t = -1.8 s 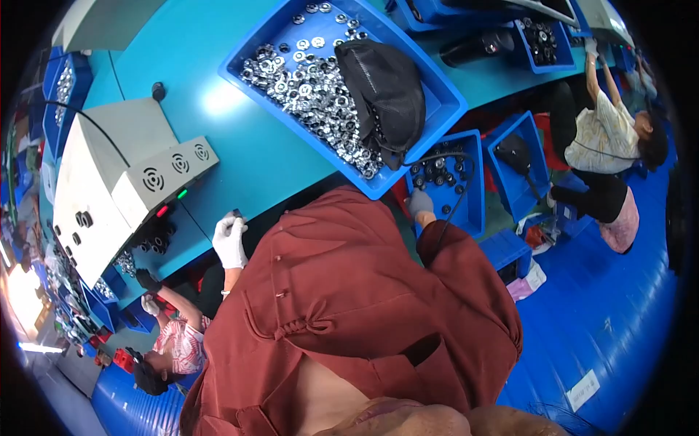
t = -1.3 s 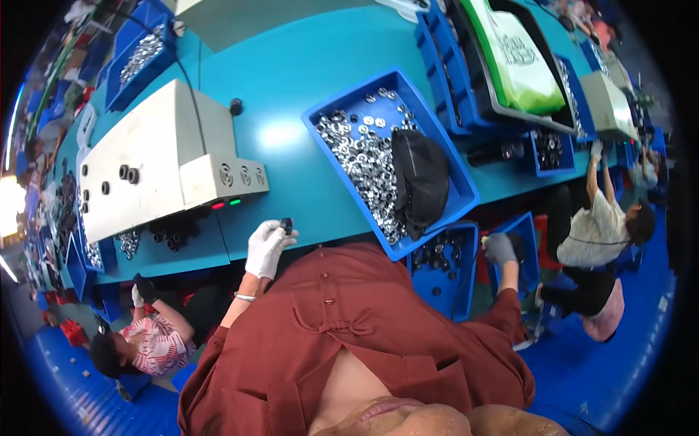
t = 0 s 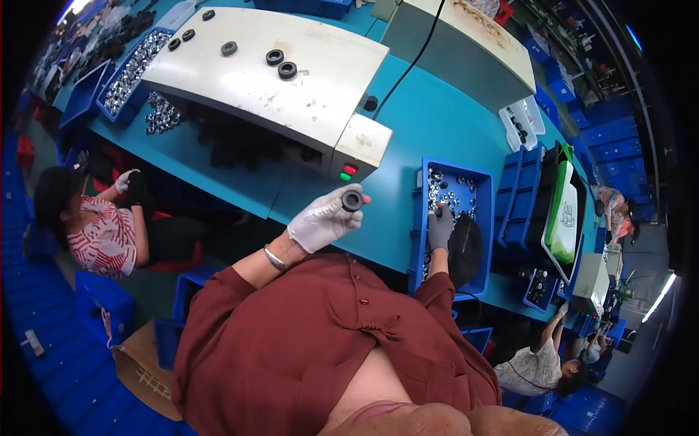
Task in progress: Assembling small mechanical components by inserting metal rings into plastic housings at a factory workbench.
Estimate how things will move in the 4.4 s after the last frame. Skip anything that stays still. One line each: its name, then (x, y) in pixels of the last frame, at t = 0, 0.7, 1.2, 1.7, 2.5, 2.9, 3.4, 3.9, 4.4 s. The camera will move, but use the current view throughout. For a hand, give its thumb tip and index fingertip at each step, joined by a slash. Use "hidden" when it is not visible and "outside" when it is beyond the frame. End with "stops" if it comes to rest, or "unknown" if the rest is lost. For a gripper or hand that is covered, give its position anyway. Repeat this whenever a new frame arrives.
black plastic ring housing: (352, 201) (388, 219) (420, 226) (411, 233) (401, 210) (413, 217) (412, 217) (405, 219) (404, 221)
left hand: (335, 200)/(360, 188) (387, 218)/(395, 216) (419, 237)/(420, 210) (405, 244)/(410, 223) (401, 214)/(404, 200) (409, 221)/(410, 213) (407, 221)/(410, 220) (401, 217)/(402, 219) (404, 221)/(408, 213)
right hand: (434, 212)/(438, 205) (433, 228)/(433, 218) (429, 238)/(420, 225) (419, 242)/(410, 236) (412, 233)/(405, 229) (418, 225)/(415, 222) (414, 229)/(412, 228) stops

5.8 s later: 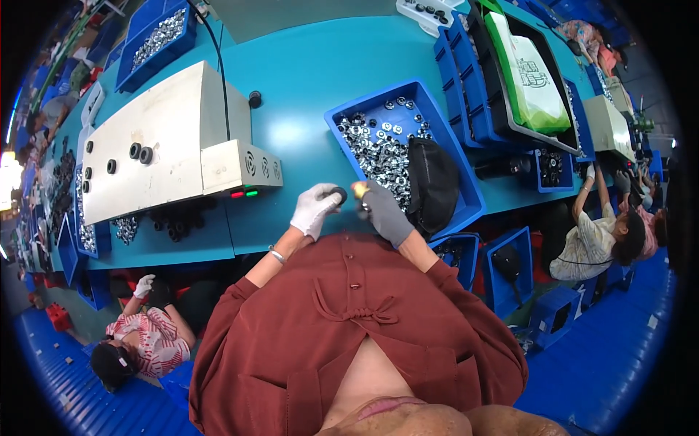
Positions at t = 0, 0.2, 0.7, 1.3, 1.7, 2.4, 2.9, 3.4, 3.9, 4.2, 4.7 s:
black plastic ring housing: (339, 195) (338, 193) (355, 186) (357, 189) (351, 187) (345, 182) (345, 186) (341, 192) (340, 189) stops
left hand: (339, 196)/(340, 189) (340, 193)/(340, 190) (351, 187)/(358, 187) (349, 183)/(360, 185) (352, 193)/(354, 186) (343, 181)/(352, 179) (348, 191)/(349, 183) (343, 197)/(342, 192) (342, 191)/(342, 184) stops
right hand: (361, 192)/(353, 190) (373, 189)/(366, 180) (369, 192)/(369, 169) (366, 195)/(358, 180) (362, 197)/(357, 183) (358, 193)/(353, 181) (362, 193)/(352, 181) (359, 202)/(352, 189) (358, 202)/(351, 190) (357, 200)/(346, 187) (356, 196)/(343, 182)

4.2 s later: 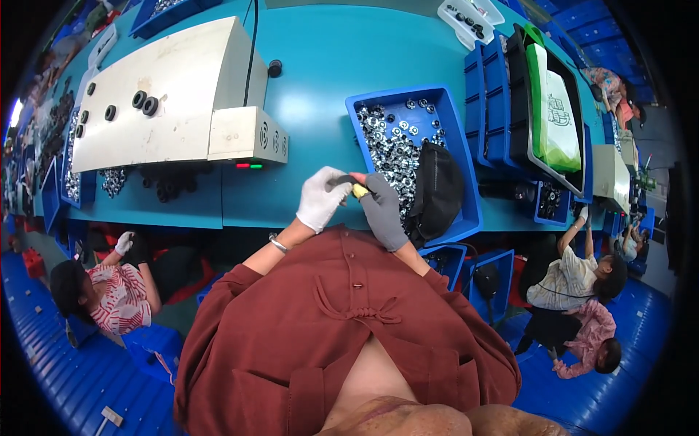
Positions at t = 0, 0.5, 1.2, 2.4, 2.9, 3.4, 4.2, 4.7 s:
black plastic ring housing: (346, 181) (344, 179) (344, 182) hidden (352, 183) (350, 175) (329, 192) (326, 186)
left hand: (348, 184)/(348, 179) (344, 181)/(345, 175) (345, 186)/(345, 181) (352, 188)/(354, 190) (337, 172)/(354, 175) (339, 176)/(354, 176) (328, 197)/(329, 184) (328, 186)/(330, 178)
right hand: (363, 193)/(354, 177) (362, 188)/(352, 172) (361, 191)/(350, 178) (357, 194)/(353, 173) (354, 194)/(356, 175) (355, 192)/(349, 167) (347, 190)/(335, 188) (368, 222)/(349, 220)

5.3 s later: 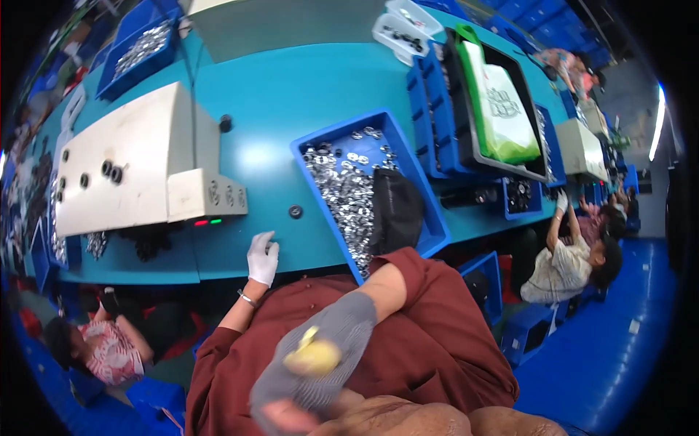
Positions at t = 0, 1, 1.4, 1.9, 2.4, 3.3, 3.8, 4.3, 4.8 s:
black plastic ring housing: hidden hidden (215, 229) (231, 251) (248, 274) (342, 374) (371, 369) (383, 376) (387, 168)
left hand: (273, 244)/(271, 233) (208, 207)/(204, 200) (211, 237)/(209, 227) (221, 261)/(239, 235) (233, 355)/(239, 338) (324, 392)/(335, 353) (294, 410)/(374, 345) (345, 396)/(391, 351) (390, 172)/(394, 159)
right hand: (302, 366)/(313, 422) (348, 161)/(349, 156) (349, 182)/(344, 171) (337, 197)/(331, 185) (326, 194)/(321, 187) (327, 197)/(322, 192) (325, 202)/(320, 196) (324, 208)/(318, 201) (412, 181)/(409, 175)

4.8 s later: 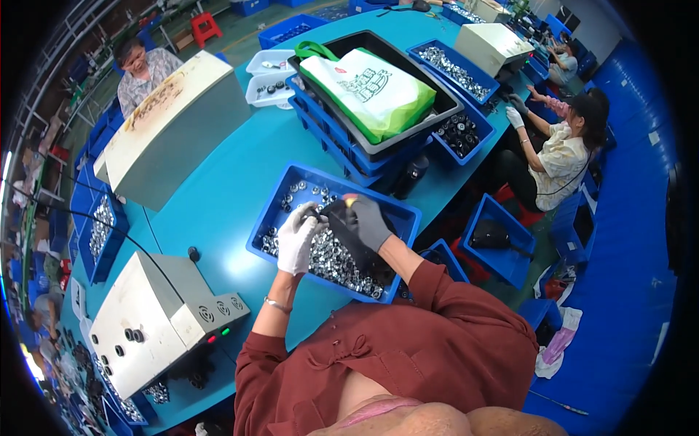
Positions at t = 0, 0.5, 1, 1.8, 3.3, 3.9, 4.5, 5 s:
black plastic ring housing: (312, 216) (346, 180) (354, 175) (299, 233) (297, 292) (301, 291) stops
left hand: (315, 218)/(314, 204) (344, 171)/(345, 172) (352, 165)/(352, 165) (289, 242)/(301, 222) (305, 297)/(288, 283) (312, 296)/(292, 287) (313, 298)/(296, 285) (316, 297)/(300, 287)
right hand: (351, 203)/(345, 200) (363, 178)/(361, 181) (366, 172)/(366, 175) (328, 223)/(316, 211) (322, 269)/(309, 271) (322, 297)/(312, 288) (321, 284)/(308, 279) (321, 280)/(308, 274)

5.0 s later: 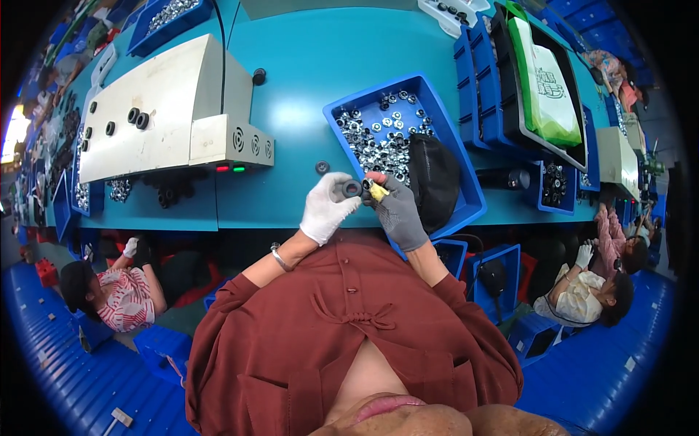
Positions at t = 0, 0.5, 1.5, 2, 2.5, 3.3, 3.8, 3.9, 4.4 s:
black plastic ring housing: (352, 189) (357, 188) (356, 186) (355, 172) (343, 166) (353, 178) (338, 170) (337, 176) (336, 180)
left hand: (357, 200)/(349, 180) (354, 195)/(355, 174) (349, 182)/(354, 175) (347, 174)/(359, 168) (342, 164)/(338, 162) (350, 177)/(349, 178) (340, 172)/(342, 169) (344, 177)/(344, 172) (340, 183)/(336, 184)
right hand: (377, 190)/(369, 175) (372, 193)/(361, 176) (367, 186)/(359, 177) (362, 182)/(355, 170) (355, 173)/(347, 163) (362, 184)/(353, 175) (355, 175)/(345, 164) (360, 176)/(346, 166) (355, 184)/(344, 173)

